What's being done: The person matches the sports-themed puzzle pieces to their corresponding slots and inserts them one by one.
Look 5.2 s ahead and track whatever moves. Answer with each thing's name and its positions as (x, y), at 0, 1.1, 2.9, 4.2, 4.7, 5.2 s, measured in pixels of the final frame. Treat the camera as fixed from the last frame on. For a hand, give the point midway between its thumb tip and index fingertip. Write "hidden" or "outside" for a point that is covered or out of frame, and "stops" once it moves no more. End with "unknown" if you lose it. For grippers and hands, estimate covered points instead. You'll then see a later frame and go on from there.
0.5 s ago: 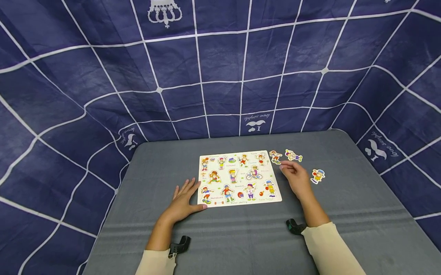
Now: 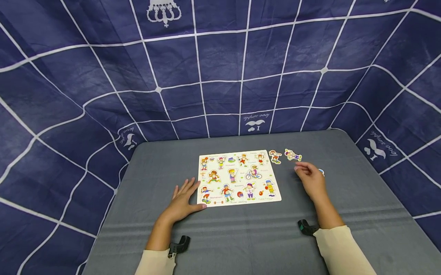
blue-capped basketball player puzzle piece: (317, 176) (317, 176) (309, 175) (287, 177) (278, 181) (272, 186)
right hand: (296, 167) (321, 172) (310, 176) (288, 179) (278, 184) (272, 187)

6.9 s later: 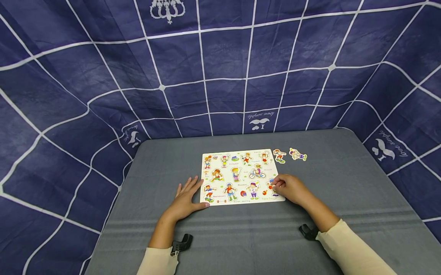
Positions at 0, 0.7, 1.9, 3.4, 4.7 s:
right hand: (273, 189) (280, 174) (299, 159) stops

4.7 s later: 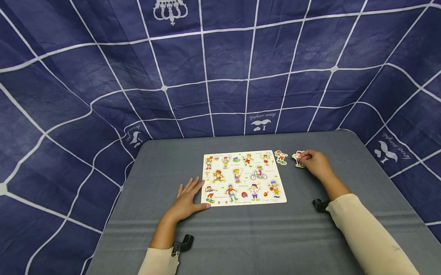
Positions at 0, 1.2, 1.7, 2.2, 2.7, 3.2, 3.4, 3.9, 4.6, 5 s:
child in purple shorts puzzle piece: (300, 159) (293, 164) (285, 167) (276, 173) (266, 180) (260, 187) (258, 188) (255, 192) stops
right hand: (300, 160) (295, 165) (286, 168) (276, 175) (266, 182) (258, 189) (256, 191) (253, 193) stops

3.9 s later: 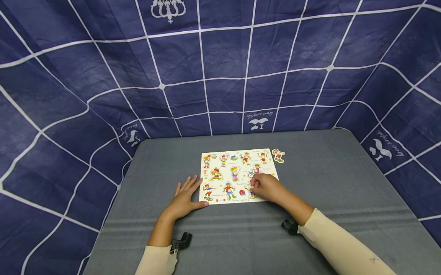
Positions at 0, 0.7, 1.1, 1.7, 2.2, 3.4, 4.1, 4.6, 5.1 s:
right hand: (251, 191) (251, 192) (250, 193) (251, 191) (253, 182) (270, 160) (279, 153) stops

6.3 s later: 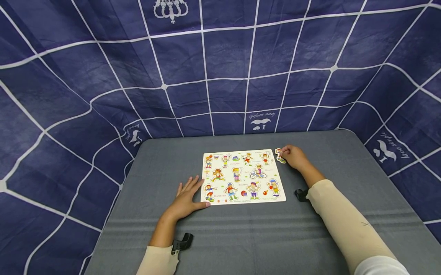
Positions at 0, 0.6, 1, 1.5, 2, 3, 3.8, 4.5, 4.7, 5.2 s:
skateboarding child puzzle piece: (280, 155) (281, 154) (279, 154) (272, 156) (264, 158) (246, 169) (230, 178) (215, 188) (213, 191) (210, 192)
right hand: (281, 154) (282, 152) (280, 152) (274, 154) (265, 157) (245, 166) (227, 176) (211, 187) (209, 189) (207, 192)

